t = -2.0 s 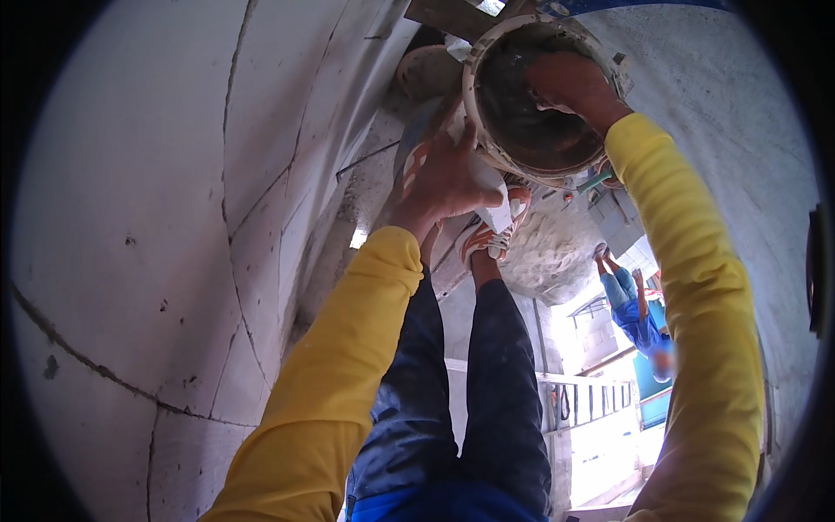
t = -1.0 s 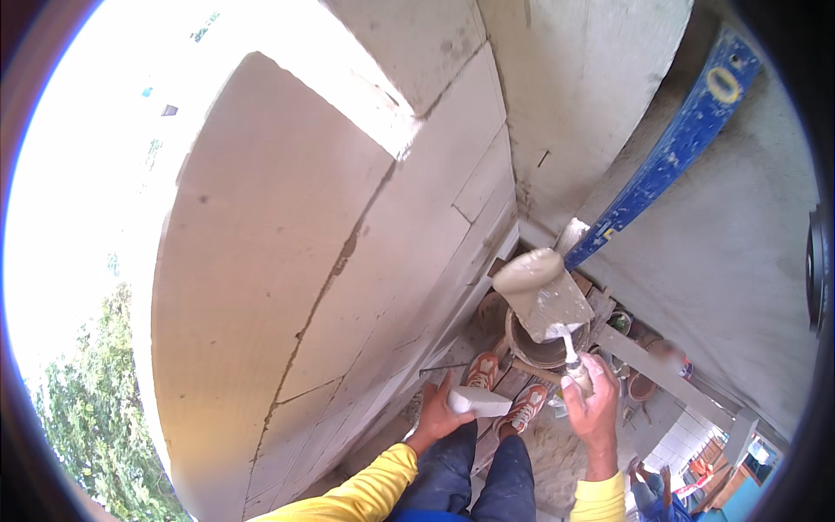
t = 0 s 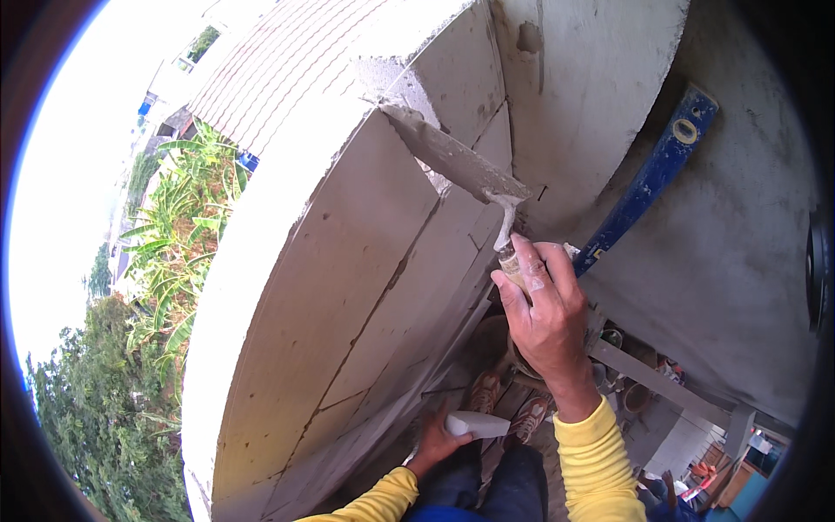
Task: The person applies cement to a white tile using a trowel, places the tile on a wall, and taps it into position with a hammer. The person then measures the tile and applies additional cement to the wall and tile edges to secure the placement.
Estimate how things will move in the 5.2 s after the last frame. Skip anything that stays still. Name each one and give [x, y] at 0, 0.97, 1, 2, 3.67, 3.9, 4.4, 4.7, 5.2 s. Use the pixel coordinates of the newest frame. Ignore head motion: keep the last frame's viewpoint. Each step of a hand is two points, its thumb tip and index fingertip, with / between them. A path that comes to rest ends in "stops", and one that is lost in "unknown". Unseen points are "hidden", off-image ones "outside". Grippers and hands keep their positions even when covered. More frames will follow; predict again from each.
metal trowel with wooden handle: [485, 183] [555, 333] [555, 329] [544, 336] [523, 200] [524, 188] [492, 106] [508, 105] [577, 230]
white tile block: [478, 424] [505, 388] [505, 386] [509, 383] [508, 443] [514, 437] [516, 439] [515, 439] [507, 435]
left hand: [472, 438]/[444, 398] [508, 391]/[502, 353] [509, 390]/[503, 352] [511, 393]/[507, 355] [512, 458]/[479, 419] [515, 454]/[482, 415] stops
right hand: [502, 277]/[516, 239] [560, 356]/[563, 352] [555, 350]/[558, 346] [550, 346]/[552, 341] [576, 213]/[574, 194] [570, 202]/[567, 189] [537, 121]/[545, 128] [556, 122]/[558, 132] [617, 269]/[625, 250]

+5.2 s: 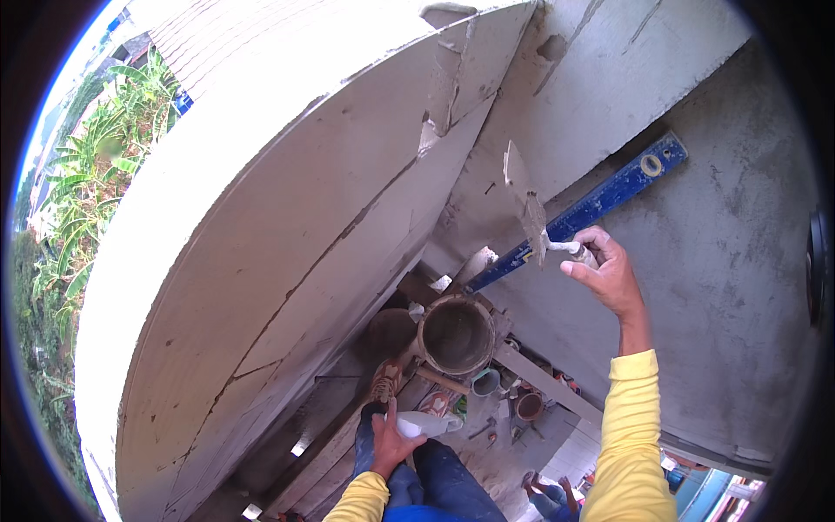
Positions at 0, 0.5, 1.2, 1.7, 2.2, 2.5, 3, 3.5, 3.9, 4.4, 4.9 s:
metal trowel with wooden handle: [535, 224] [485, 347] [475, 362] [454, 334] [470, 362] [460, 345] [480, 369] [459, 353] [466, 346] [472, 351] [481, 344]
white tile block: [423, 424] [420, 391] [423, 397] [422, 396] [422, 396] [422, 396] [422, 396] [422, 396] [422, 396] [409, 394] [435, 346]
white bucket of cement: [458, 335] [458, 335] [458, 335] [455, 334] [467, 351] [469, 355] [473, 363] [463, 350] [457, 327] stops
left hand: [427, 441]/[393, 399] [415, 400]/[396, 364] [409, 421]/[399, 388] [431, 314]/[425, 308] [445, 339]/[443, 333] [447, 344]/[449, 335] [455, 358]/[457, 351] [445, 327]/[445, 321] [419, 384]/[414, 365] [401, 392]/[406, 389] [413, 333]/[435, 339]
right hand: [568, 266]/[576, 251] [492, 367]/[498, 365] [472, 386]/[476, 386] [470, 353]/[470, 343] [469, 376]/[474, 372] [457, 372]/[464, 360] [471, 380]/[476, 383] [463, 371]/[460, 380] [473, 364]/[468, 371] [475, 375]/[472, 379] [469, 378]/[482, 369]

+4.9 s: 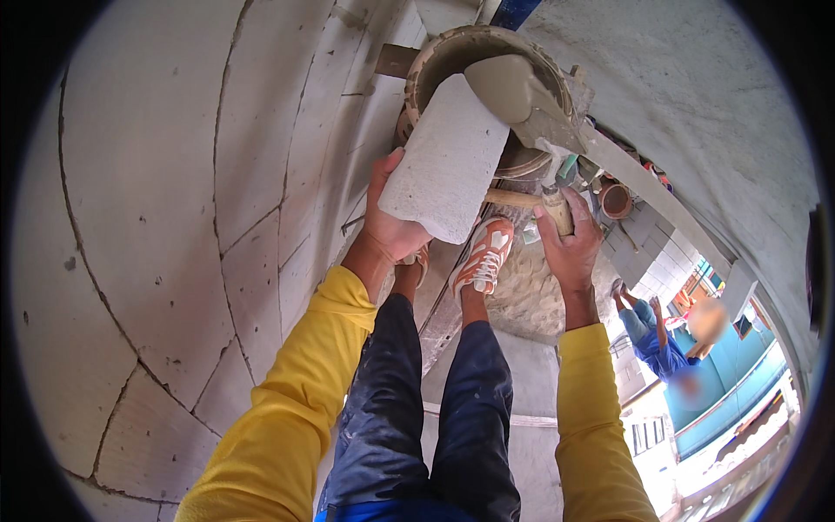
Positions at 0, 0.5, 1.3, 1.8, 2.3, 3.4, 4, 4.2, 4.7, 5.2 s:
metal trowel with wooden handle: [548, 136] [502, 214] [547, 206] [574, 173] [589, 169] [569, 162] [496, 142] [536, 111] [558, 146] [495, 142]
white tile block: [446, 159] [459, 128] [423, 157] [388, 191] [424, 234] [474, 217] stops
white bucket of cement: [491, 99] [491, 99] [491, 99] [491, 99] [491, 99] [491, 99] [520, 131] [511, 133] [521, 155] [526, 153]
left hand: [389, 146]/[447, 141] [407, 120]/[451, 111] [382, 152]/[439, 150] [329, 200]/[382, 188] [399, 254]/[418, 234] [421, 179]/[410, 175] [458, 148]/[458, 127] [453, 144]/[453, 123] [471, 163]/[470, 134] [465, 154]/[460, 132]
right hand: [535, 210]/[559, 189] [521, 263]/[539, 242] [556, 250]/[576, 234] [557, 248]/[570, 234] [573, 238]/[582, 228] [561, 235]/[567, 216] [505, 193]/[506, 169] [539, 168]/[542, 135] [541, 171]/[555, 158] [513, 169]/[497, 171]

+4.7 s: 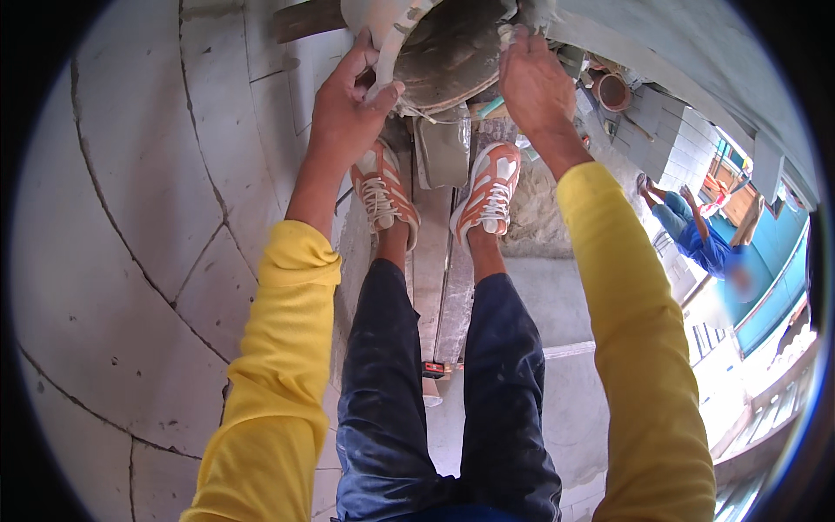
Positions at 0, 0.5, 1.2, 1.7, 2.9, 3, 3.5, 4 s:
metal trowel with wooden handle: [506, 26] [420, 47] [484, 30] [513, 42] [499, 98] [535, 96] [519, 49] [553, 60]
white tile block: [442, 149] [442, 149] [442, 149] [438, 137] [351, 8] [353, 12] [378, 9] [366, 30]
white bucket of cement: [446, 42] [446, 33] outside stops
left hand: [397, 82]/[383, 51] [382, 75]/[368, 55] [449, 208]/[402, 205] [463, 169]/[406, 155] [256, 64]/[379, 13] [256, 68]/[375, 21] [283, 53]/[399, 20] [275, 70]/[390, 40]
right hand: [498, 62]/[510, 42] [453, 69]/[442, 81] [540, 68]/[522, 90] [547, 76]/[527, 96] [544, 183]/[576, 149] [560, 189]/[594, 145] [558, 171]/[577, 116] [575, 182]/[607, 133]

